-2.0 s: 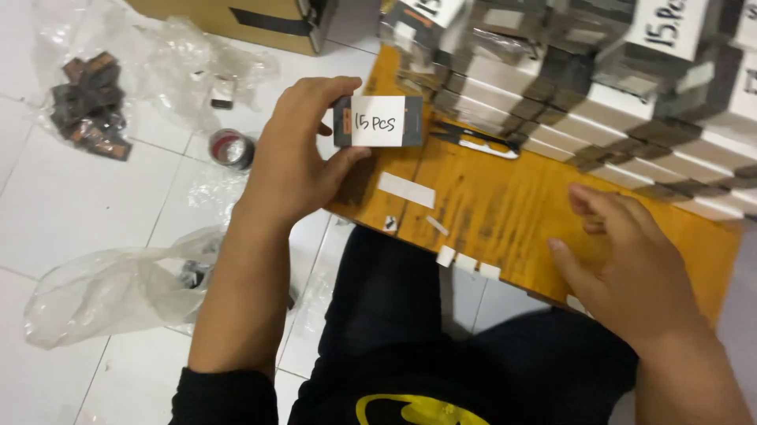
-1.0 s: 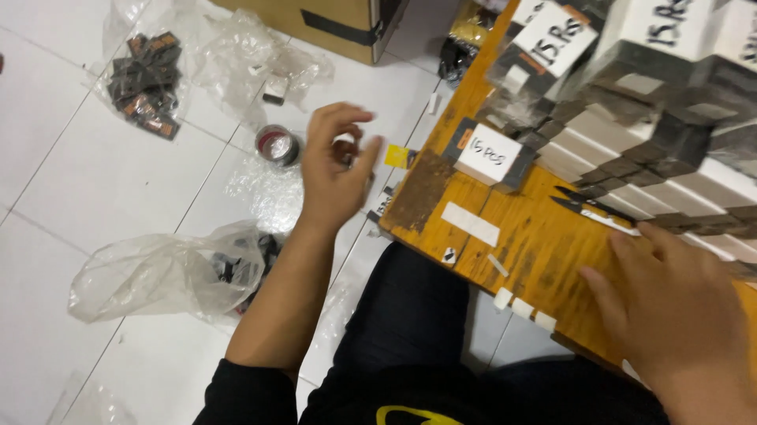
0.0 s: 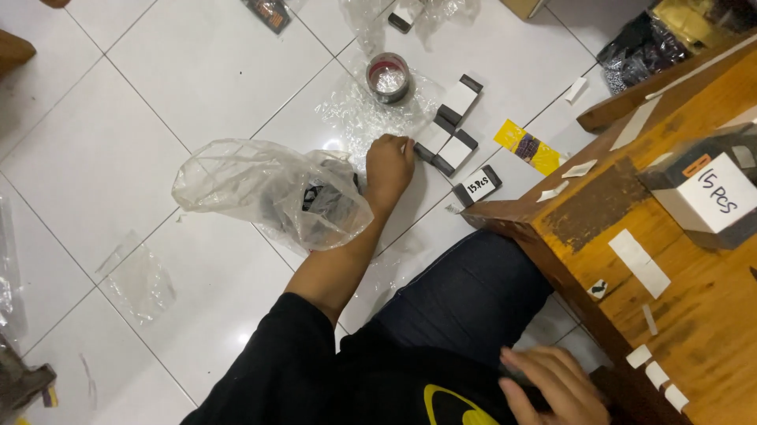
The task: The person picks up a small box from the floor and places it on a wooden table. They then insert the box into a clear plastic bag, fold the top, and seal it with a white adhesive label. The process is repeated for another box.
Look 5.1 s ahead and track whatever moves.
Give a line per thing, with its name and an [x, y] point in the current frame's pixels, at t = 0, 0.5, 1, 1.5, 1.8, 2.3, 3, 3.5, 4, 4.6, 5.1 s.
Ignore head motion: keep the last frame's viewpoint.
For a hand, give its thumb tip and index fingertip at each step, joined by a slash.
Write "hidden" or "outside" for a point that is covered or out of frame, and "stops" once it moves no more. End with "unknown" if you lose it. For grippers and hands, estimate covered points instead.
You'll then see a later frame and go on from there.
dark box with white band marked 15.Pcs in bold: [478, 185] [478, 185] [478, 185] [467, 298] [460, 282] [463, 288] [543, 381] outside outside outside outside
clear plastic wrapper: hidden hidden hidden hidden hidden [373, 144] [494, 240] outside outside outside outside
left hand: [411, 143]/[409, 141] [443, 176]/[482, 139] [462, 191]/[490, 173] [444, 317]/[491, 260] [435, 204]/[428, 161] [386, 150]/[389, 151] [410, 173]/[416, 184] outside outside outside outside
right hand: [504, 377]/[503, 355] [477, 353]/[477, 325] [475, 349]/[476, 317] [486, 316]/[495, 274] [470, 278]/[468, 244] [475, 281]/[468, 253] [568, 388]/[541, 320] outside outside outside outside

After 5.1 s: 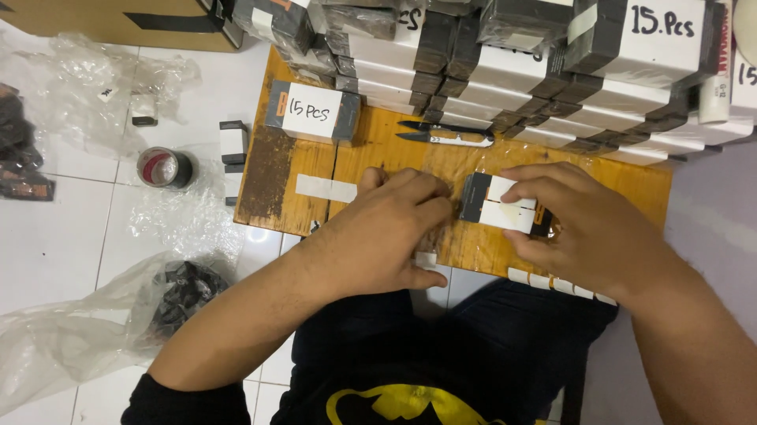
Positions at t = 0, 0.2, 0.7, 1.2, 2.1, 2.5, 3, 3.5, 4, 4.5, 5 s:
dark box with white band marked 15.Pcs in bold: [506, 203] [513, 198] [508, 219] [502, 221] [494, 231] [484, 222] [483, 219] stops
clear plastic wrapper: [479, 213] [480, 212] [488, 218] [511, 219] [514, 210] [491, 202] [481, 209] [482, 216] stops
left hand: [438, 290]/[444, 226] [434, 286]/[447, 224] [442, 250]/[444, 239] [423, 256]/[452, 242] [506, 208]/[520, 211] [474, 247]/[481, 204] [452, 221]/[452, 212] [476, 238]/[495, 147] [479, 225]/[495, 192] [484, 209]/[488, 206] [477, 212]/[482, 202]
right hand: [513, 237]/[508, 205] [517, 231]/[517, 197] [481, 240]/[516, 198] [566, 227]/[592, 192] [533, 245]/[541, 195] [496, 250]/[511, 207] [510, 230]/[516, 198] [508, 226]/[511, 209] [516, 223]/[505, 183] [510, 239]/[510, 207] [483, 242]/[489, 205]

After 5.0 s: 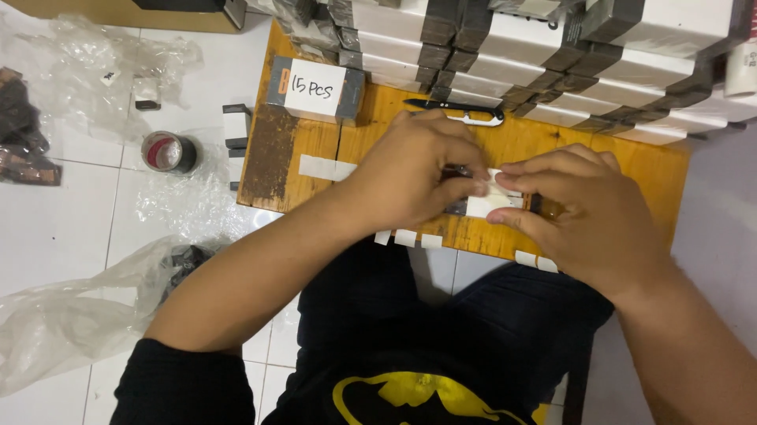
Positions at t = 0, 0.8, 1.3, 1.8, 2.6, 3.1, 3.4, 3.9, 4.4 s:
clear plastic wrapper: [493, 194] [477, 192] [509, 198] [504, 198] [501, 192] [497, 190] stops
left hand: [484, 190]/[489, 180] [399, 171]/[422, 171] [483, 217]/[479, 209] [484, 225]/[499, 197] [493, 197]/[486, 194] [493, 187]/[500, 162] [493, 186]/[495, 181] [491, 177]/[487, 184] [486, 176]/[482, 182]
right hand: [490, 222]/[496, 184] [493, 217]/[492, 210] [530, 234]/[545, 162] [536, 237]/[542, 194] [520, 197]/[515, 190] [503, 201]/[508, 162] [506, 189]/[508, 181] [502, 200]/[507, 188] [493, 220]/[508, 202]

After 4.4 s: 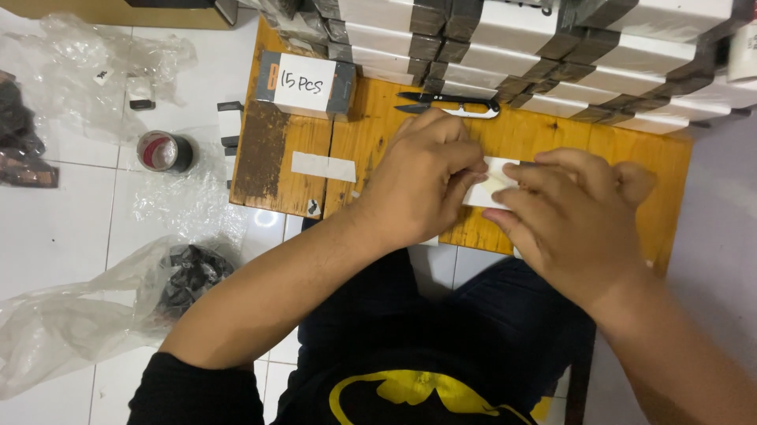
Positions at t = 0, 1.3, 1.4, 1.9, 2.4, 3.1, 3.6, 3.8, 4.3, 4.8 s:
left hand: [482, 170]/[478, 177] [473, 174]/[479, 179] [465, 177]/[475, 176] [454, 172]/[466, 172] [451, 174]/[473, 161] [442, 193]/[475, 191] [442, 194]/[479, 191] [446, 213]/[482, 196] [482, 224]/[512, 186] [478, 230]/[508, 187]
right hand: [490, 215]/[505, 197] [489, 203]/[496, 198] [489, 202]/[496, 200] [490, 204]/[495, 199] [480, 219]/[501, 189] [489, 204]/[489, 189] [510, 197]/[488, 192] [513, 195]/[492, 195] [525, 219]/[574, 181] [510, 210]/[552, 181]

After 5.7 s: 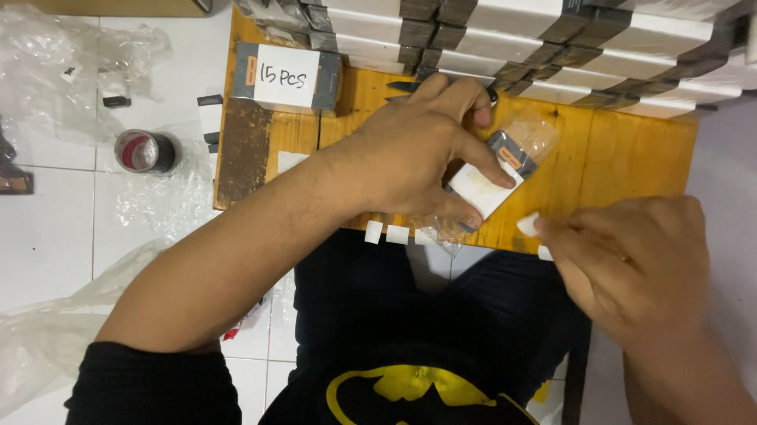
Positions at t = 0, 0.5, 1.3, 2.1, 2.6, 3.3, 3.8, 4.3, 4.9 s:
dark box with white band marked 15.Pcs in bold: [485, 183] [482, 184] [482, 183] [481, 183] [483, 182] [489, 182] [503, 177] [532, 158] [531, 188]
clear plastic wrapper: [490, 179] [487, 180] [485, 180] [484, 181] [486, 179] [492, 178] [508, 169] [537, 146] [537, 178]
small piece of white tape: [529, 224] [493, 193] [489, 192] [487, 194] [484, 192] [491, 187] [503, 181] [529, 162] [529, 194]
left hand: [475, 228]/[509, 186] [477, 228]/[505, 185] [475, 229]/[509, 185] [475, 230]/[507, 186] [477, 228]/[510, 184] [485, 228]/[520, 173] [486, 196]/[496, 135] [507, 170]/[512, 103] [511, 204]/[532, 134]
right hand: [544, 227]/[538, 229] [510, 191]/[504, 193] [509, 194]/[502, 194] [514, 206]/[496, 204] [508, 205]/[480, 198] [552, 200]/[555, 183] [511, 199]/[536, 184] [545, 176]/[598, 125] [542, 207]/[601, 146]

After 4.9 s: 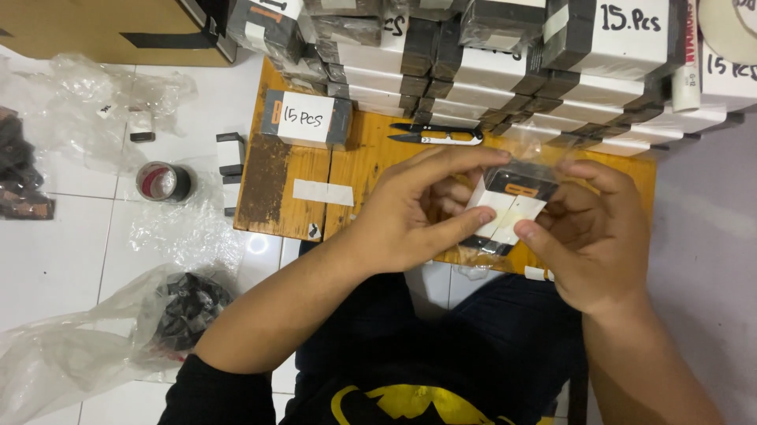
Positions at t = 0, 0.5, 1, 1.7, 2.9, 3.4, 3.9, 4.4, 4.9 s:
dark box with white band marked 15.Pcs in bold: [509, 208] [497, 236] [492, 243] [495, 255] [486, 255] [493, 254] [504, 220] stops
clear plastic wrapper: [512, 199] [504, 224] [500, 232] [501, 245] [492, 246] [505, 246] [508, 215] [505, 213] [511, 208]
small piece of white tape: [509, 215] [493, 249] hidden hidden hidden hidden hidden hidden hidden
left hand: [492, 220]/[504, 162] [478, 254]/[504, 221] [478, 262]/[507, 230] [484, 266]/[519, 230] [506, 248]/[502, 238] [521, 267]/[520, 255] [524, 231]/[513, 193] [517, 211]/[515, 202] [511, 255]/[506, 181]
right hand: [520, 226]/[563, 175] [509, 263]/[541, 206] [508, 271]/[524, 228] [501, 265]/[519, 234] [517, 245]/[518, 228] [530, 256]/[526, 213] [531, 216]/[537, 198] [524, 204]/[531, 194] [516, 234]/[561, 159]

